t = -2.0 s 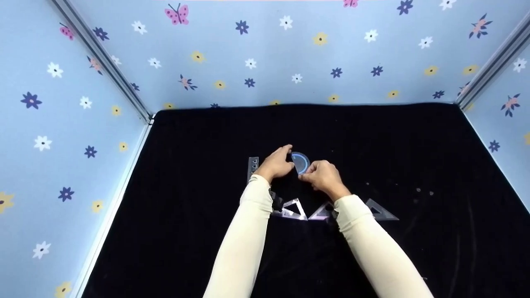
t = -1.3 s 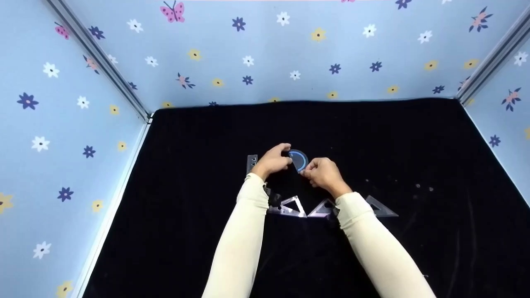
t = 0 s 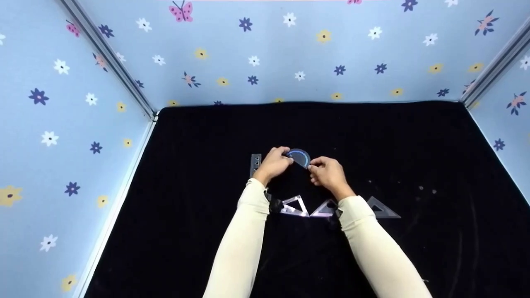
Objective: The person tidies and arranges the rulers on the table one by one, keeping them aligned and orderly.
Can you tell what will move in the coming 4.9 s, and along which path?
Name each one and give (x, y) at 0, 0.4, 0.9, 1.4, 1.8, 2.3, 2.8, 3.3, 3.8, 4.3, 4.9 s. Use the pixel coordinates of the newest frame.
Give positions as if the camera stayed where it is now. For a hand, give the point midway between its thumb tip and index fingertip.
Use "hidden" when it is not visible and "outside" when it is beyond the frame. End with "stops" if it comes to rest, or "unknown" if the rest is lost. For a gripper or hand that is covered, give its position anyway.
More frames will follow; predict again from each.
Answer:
clear protractor with blue arc: (300, 157) (300, 159) (302, 158) (303, 157) (303, 158) (304, 158) (306, 158) (304, 157) (305, 158) (306, 158) (310, 160)
right hand: (302, 163) (303, 161) (307, 162) (308, 160) (309, 161) (310, 161) (313, 159) (312, 158) (312, 157) (314, 157) (318, 157)

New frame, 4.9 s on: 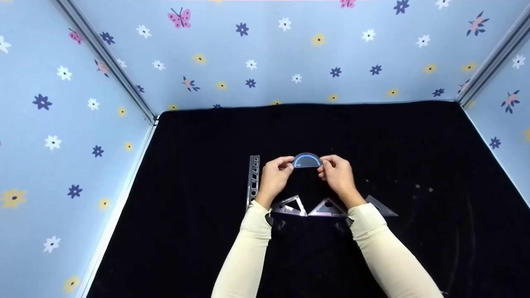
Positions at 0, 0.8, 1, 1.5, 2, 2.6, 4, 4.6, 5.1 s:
clear protractor with blue arc: (307, 161) (310, 163) (312, 163) (320, 168) (329, 175) (341, 181) (364, 187) (373, 188) (388, 189)
left hand: (287, 159) (291, 163) (292, 164) (300, 168) (309, 175) (320, 181) (341, 188) (350, 191) (366, 198)
right hand: (316, 157) (318, 161) (320, 162) (329, 168) (339, 174) (350, 181) (374, 188) (383, 189) (396, 190)

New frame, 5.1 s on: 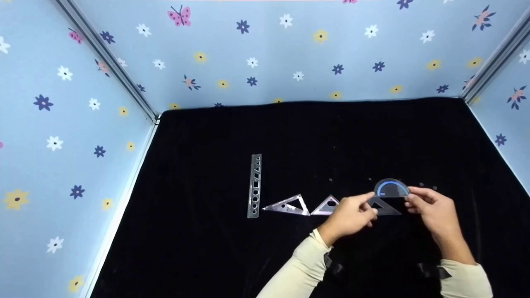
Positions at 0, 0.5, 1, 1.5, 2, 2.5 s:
clear protractor with blue arc: (392, 188) (403, 195) (408, 198) (413, 200) (418, 202) (419, 201)
left hand: (370, 197) (382, 207) (388, 211) (394, 212) (399, 214) (401, 214)
right hand: (399, 189) (410, 192) (416, 195) (423, 196) (429, 199) (431, 200)

